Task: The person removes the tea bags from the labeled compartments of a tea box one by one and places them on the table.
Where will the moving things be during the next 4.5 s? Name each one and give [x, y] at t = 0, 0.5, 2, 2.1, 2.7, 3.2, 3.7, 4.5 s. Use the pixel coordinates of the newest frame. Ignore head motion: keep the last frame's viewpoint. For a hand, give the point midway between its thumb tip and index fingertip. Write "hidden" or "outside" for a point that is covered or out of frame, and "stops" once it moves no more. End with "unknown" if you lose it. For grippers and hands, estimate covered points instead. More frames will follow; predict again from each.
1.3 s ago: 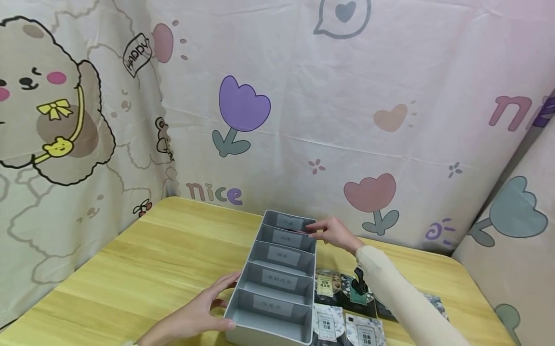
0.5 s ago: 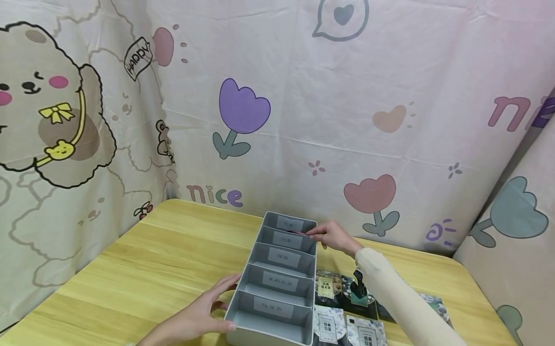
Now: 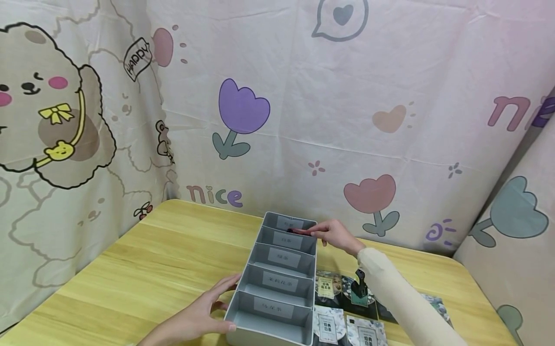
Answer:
red and black tea bag: [300, 232] [302, 231] [307, 230] [309, 231] [315, 241] [311, 264] [320, 271] [351, 295]
right hand: [304, 236] [306, 233] [314, 218] [315, 220] [323, 229] [320, 250] [328, 257] [357, 276]

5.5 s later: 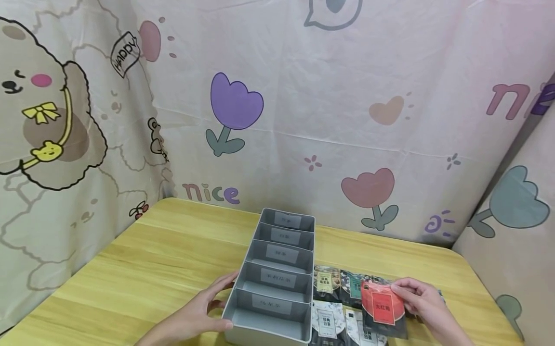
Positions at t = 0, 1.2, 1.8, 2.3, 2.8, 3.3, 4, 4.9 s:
red and black tea bag: [383, 309] [410, 332] [412, 336] [411, 336] [399, 334] stops
right hand: [388, 291] [414, 314] [413, 319] [413, 320] [411, 314] [402, 308] [369, 268] [306, 230]

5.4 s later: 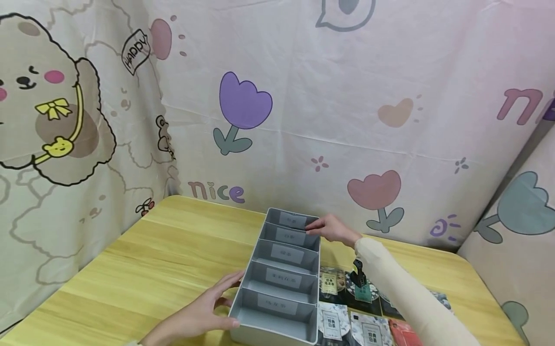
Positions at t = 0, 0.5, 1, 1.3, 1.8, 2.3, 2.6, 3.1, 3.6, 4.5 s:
red and black tea bag: hidden hidden hidden hidden [304, 226] [305, 216] [307, 217] [311, 234] [307, 255] [352, 283]
right hand: [301, 234] [304, 236] [306, 235] [305, 236] [305, 227] [309, 211] [311, 208] [312, 222] [310, 241] [359, 272]

